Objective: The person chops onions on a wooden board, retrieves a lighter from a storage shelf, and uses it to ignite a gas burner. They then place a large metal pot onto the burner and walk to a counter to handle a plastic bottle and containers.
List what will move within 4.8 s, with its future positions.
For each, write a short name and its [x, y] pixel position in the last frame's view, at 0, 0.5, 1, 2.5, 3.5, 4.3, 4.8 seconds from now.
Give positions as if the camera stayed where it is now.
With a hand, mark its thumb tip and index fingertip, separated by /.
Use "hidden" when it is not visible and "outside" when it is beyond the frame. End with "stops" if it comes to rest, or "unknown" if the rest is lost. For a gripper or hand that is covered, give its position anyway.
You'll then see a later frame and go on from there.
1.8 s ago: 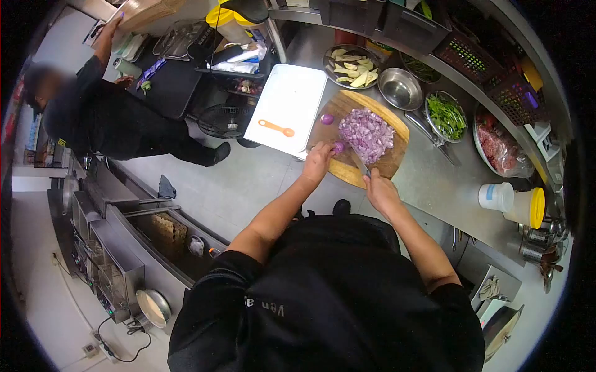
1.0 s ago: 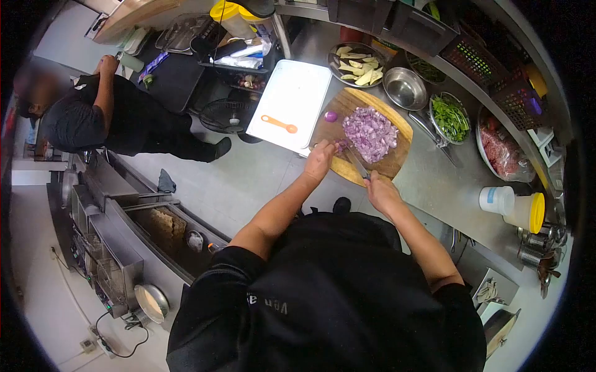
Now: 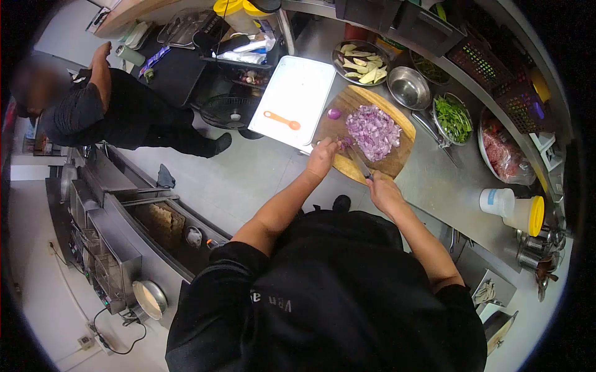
left hand: [340, 144]/[336, 146] [339, 144]/[337, 144] [339, 144]/[337, 145] [338, 145]/[336, 146] [341, 150]/[351, 136] [346, 154]/[344, 137] [344, 152]/[344, 139]

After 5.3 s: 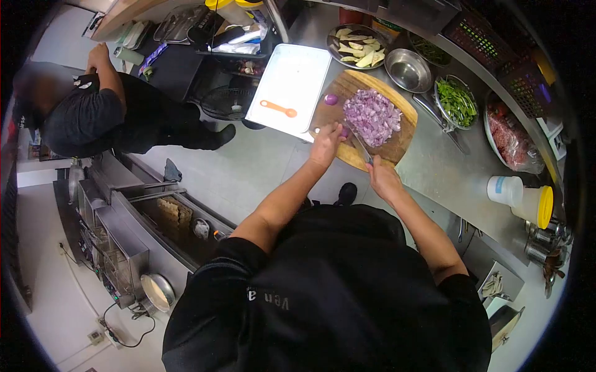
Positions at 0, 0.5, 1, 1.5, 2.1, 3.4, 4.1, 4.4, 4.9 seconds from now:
right hand: [368, 163]/[376, 164] [367, 160]/[375, 161] [359, 159]/[367, 159] [368, 164]/[376, 164] [368, 158]/[375, 158] [363, 159]/[370, 155] [368, 164]/[375, 167] [357, 158]/[364, 162] [365, 164]/[373, 165]

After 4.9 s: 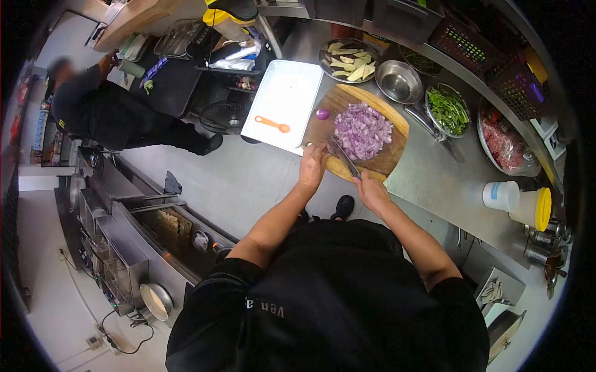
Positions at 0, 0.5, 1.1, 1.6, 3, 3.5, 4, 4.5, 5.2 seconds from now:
kitchen knife: [347, 162] [342, 159] [349, 163] [346, 163] [356, 130] [347, 145] [350, 161] [354, 155] [350, 161]
red onion half: [322, 114] [322, 114] [322, 114] [322, 114] [325, 145] [326, 147] [334, 144] [329, 144] [329, 143]
right hand: [355, 177]/[364, 177] [350, 173]/[358, 173] [358, 175]/[365, 179] [352, 177]/[359, 179] [366, 149]/[375, 149] [352, 158]/[363, 160] [354, 169]/[362, 168] [359, 165]/[367, 163] [357, 172]/[365, 169]

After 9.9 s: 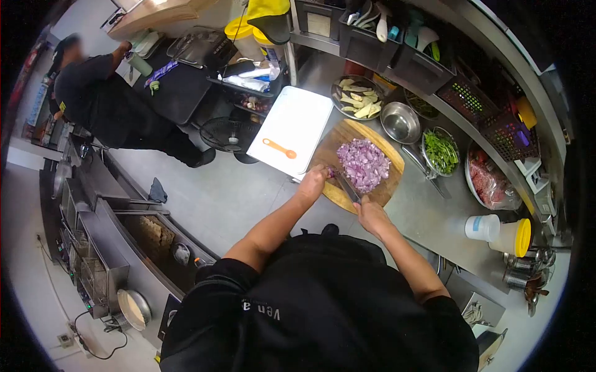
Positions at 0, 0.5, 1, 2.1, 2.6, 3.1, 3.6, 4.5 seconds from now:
right hand: [356, 202]/[364, 204] [349, 204]/[358, 204] [352, 204]/[362, 204] [347, 204]/[355, 205] [351, 207]/[359, 207] [345, 208]/[354, 207] [359, 196]/[367, 198] [353, 199]/[360, 199]

